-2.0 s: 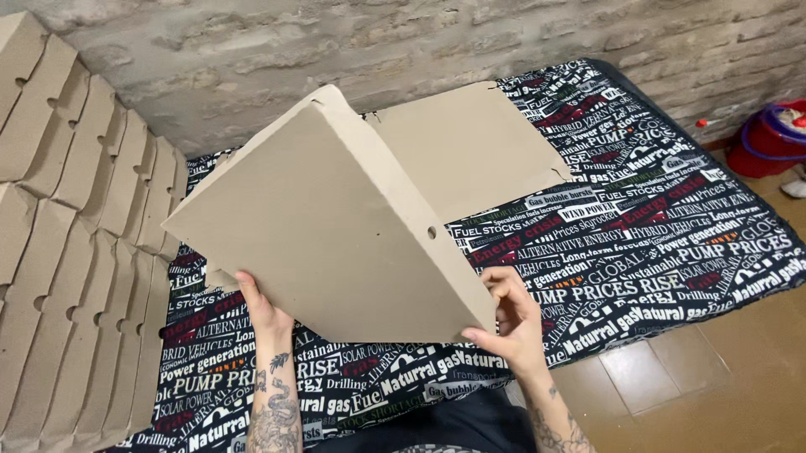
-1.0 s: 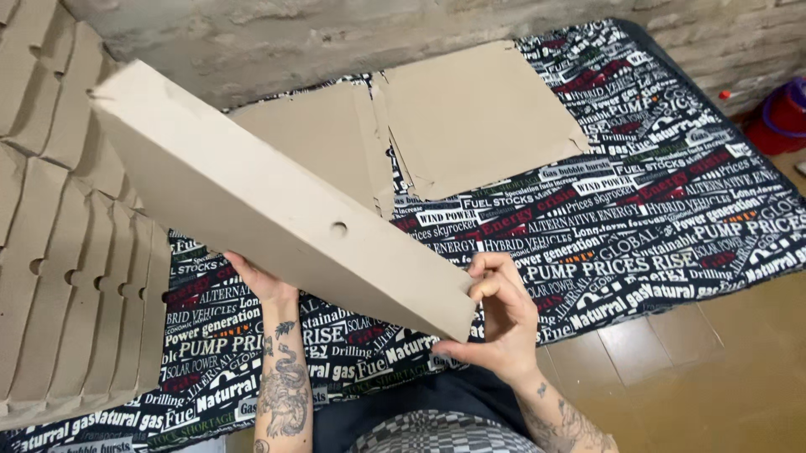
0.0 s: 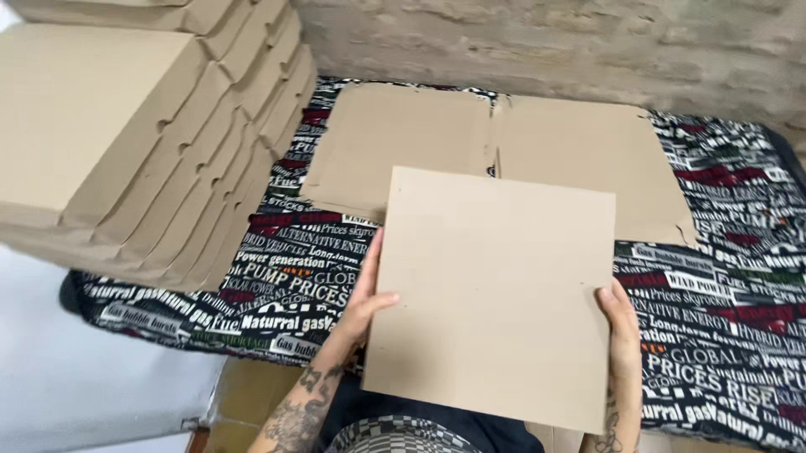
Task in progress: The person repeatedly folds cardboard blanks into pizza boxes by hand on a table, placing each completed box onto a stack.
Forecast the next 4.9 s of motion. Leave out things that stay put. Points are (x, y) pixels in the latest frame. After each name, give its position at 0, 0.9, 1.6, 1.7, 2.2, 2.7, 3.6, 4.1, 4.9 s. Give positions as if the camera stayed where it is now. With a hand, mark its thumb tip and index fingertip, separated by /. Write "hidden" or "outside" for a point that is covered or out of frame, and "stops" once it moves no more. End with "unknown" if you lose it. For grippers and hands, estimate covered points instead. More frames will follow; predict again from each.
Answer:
cardboard pizza box base blank: (586, 161) (586, 161) (586, 161) (586, 161) (592, 164) (596, 66) (553, 196) (564, 197) (531, 205)
left hand: (396, 293)/(377, 231) (331, 224)/(323, 163) (463, 213)/(493, 177) (509, 236)/(519, 199) (533, 222)/(526, 207) (512, 100)/(509, 95) (446, 229)/(451, 224) (457, 219)/(460, 215) (477, 291)/(473, 286)
right hand: (594, 289)/(587, 268) (795, 402)/(724, 410) (636, 251)/(585, 245) (626, 251)/(576, 248) (633, 246)/(592, 228) (549, 251)/(619, 227) (532, 262)/(529, 261) (538, 266)/(537, 262) (527, 293)/(523, 281)

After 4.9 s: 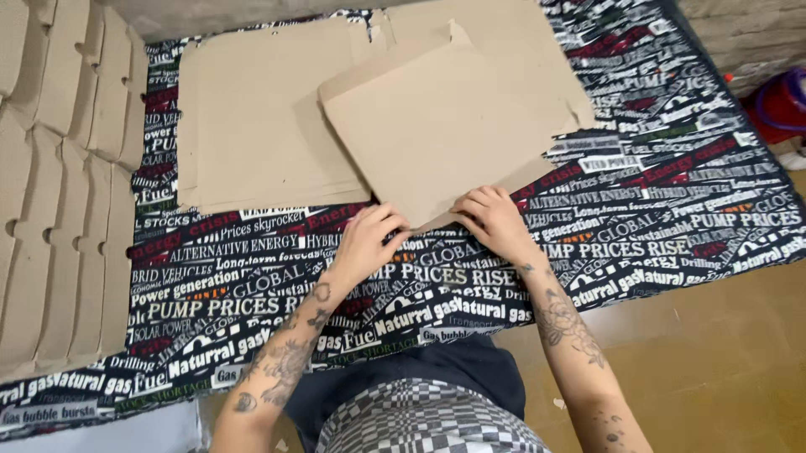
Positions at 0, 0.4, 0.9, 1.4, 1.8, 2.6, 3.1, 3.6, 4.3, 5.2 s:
cardboard pizza box base blank: (435, 132) (443, 128) (469, 134) (473, 165) (455, 161) (460, 155) (485, 145) (487, 145) (490, 143) (539, 109)
cardboard pizza box lid blank with finger hole: (267, 116) (267, 116) (267, 116) (267, 116) (267, 116) (267, 116) (267, 116) (267, 116) (267, 116) (283, 104)
left hand: (411, 238)/(405, 235) (394, 237)/(396, 234) (379, 188)/(375, 186) (419, 254)/(425, 219) (392, 263)/(386, 224) (377, 175)/(383, 163) (419, 244)/(421, 243) (418, 230)/(415, 229) (420, 227)/(414, 226) (334, 178)/(347, 152)
right hand: (459, 223)/(451, 212) (447, 210)/(450, 212) (448, 223)/(446, 216) (443, 255)/(444, 244) (480, 240)/(487, 238) (500, 230)/(495, 228) (479, 219)/(482, 219) (447, 226)/(449, 229) (439, 225)/(439, 229) (538, 190)/(529, 190)

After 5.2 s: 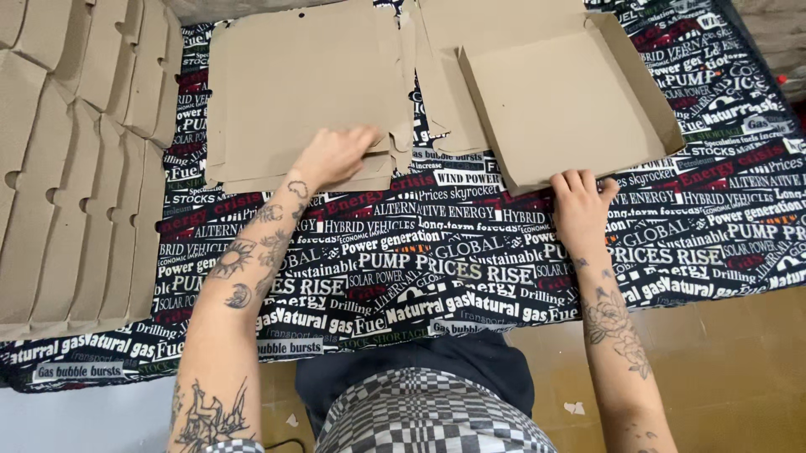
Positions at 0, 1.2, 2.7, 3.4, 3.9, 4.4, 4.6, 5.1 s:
cardboard pizza box base blank: (569, 103) (617, 89) stops
cardboard pizza box lid blank with finger hole: (309, 88) (388, 166) (363, 158) (372, 146) (398, 152) (377, 157) (379, 163) (378, 152)
left hand: (355, 165)/(369, 140) (317, 184)/(286, 149) (408, 290)/(404, 271) (352, 254)/(348, 255) (349, 239)/(346, 239) (417, 287)/(427, 248) (413, 295)/(399, 275) (383, 273)/(376, 249)
right hand: (563, 188)/(553, 187) (443, 248)/(439, 240) (408, 283)/(410, 270) (414, 227)/(419, 227) (404, 243)/(410, 245) (416, 275)/(427, 274) (451, 282)/(432, 249) (422, 231)/(428, 231)

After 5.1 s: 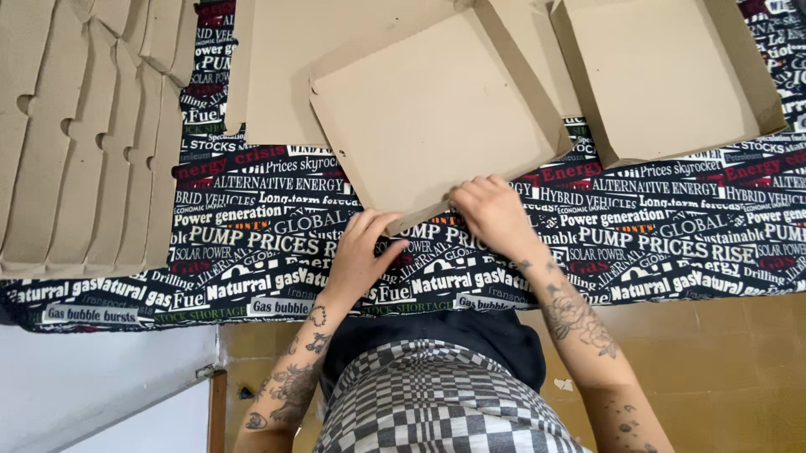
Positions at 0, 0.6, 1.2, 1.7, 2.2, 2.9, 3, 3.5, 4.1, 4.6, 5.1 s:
cardboard pizza box base blank: (665, 70) (665, 70) (665, 70) (665, 70) (665, 70) (634, 68) (641, 73) (634, 115) (631, 127) (588, 180) (575, 206)
cardboard pizza box lid blank with finger hole: (438, 113) (445, 137) (454, 115) (475, 123) (492, 115) outside outside outside (732, 32) (652, 96) (646, 117)
left hand: (406, 244)/(400, 218) (370, 199)/(356, 166) (405, 229)/(403, 230) (415, 230)/(408, 231) (429, 245)/(429, 246) (598, 214)/(624, 163) (606, 201)/(600, 179) (564, 184)/(552, 172) (534, 183)/(518, 179) (528, 167)/(518, 135) (518, 171)/(534, 125)
right hand: (450, 204)/(454, 204) (516, 216)/(506, 212) (461, 218)/(462, 217) (453, 221)/(457, 224) (495, 238)/(538, 201) (707, 263)/(750, 288) (746, 273)/(782, 274) outside (799, 114)/outside (695, 174)/(724, 144) (674, 246)/(739, 198)

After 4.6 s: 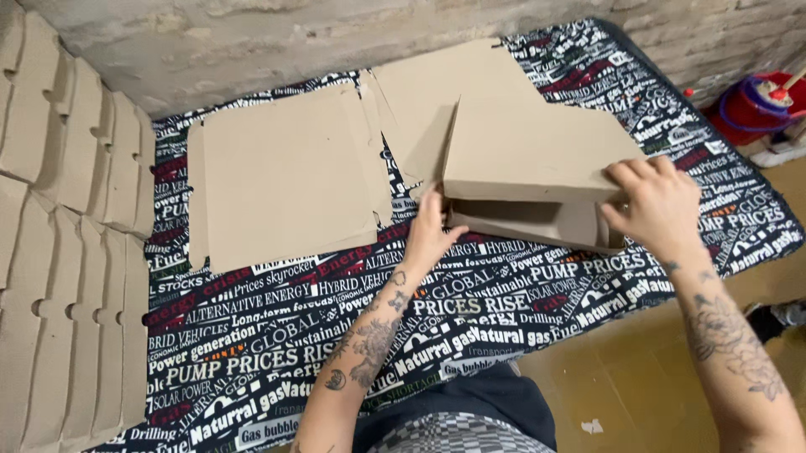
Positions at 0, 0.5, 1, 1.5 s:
cardboard pizza box base blank: (529, 224) (526, 249) (518, 252) hidden
cardboard pizza box lid blank with finger hole: (542, 154) (542, 170) (545, 174) (537, 178)
left hand: (468, 231)/(451, 206) (460, 236)/(460, 197) (460, 238)/(462, 197) (472, 218)/(453, 182)
right hand: (597, 204)/(609, 176) (608, 267)/(638, 215) (604, 269)/(635, 205) (598, 260)/(594, 240)

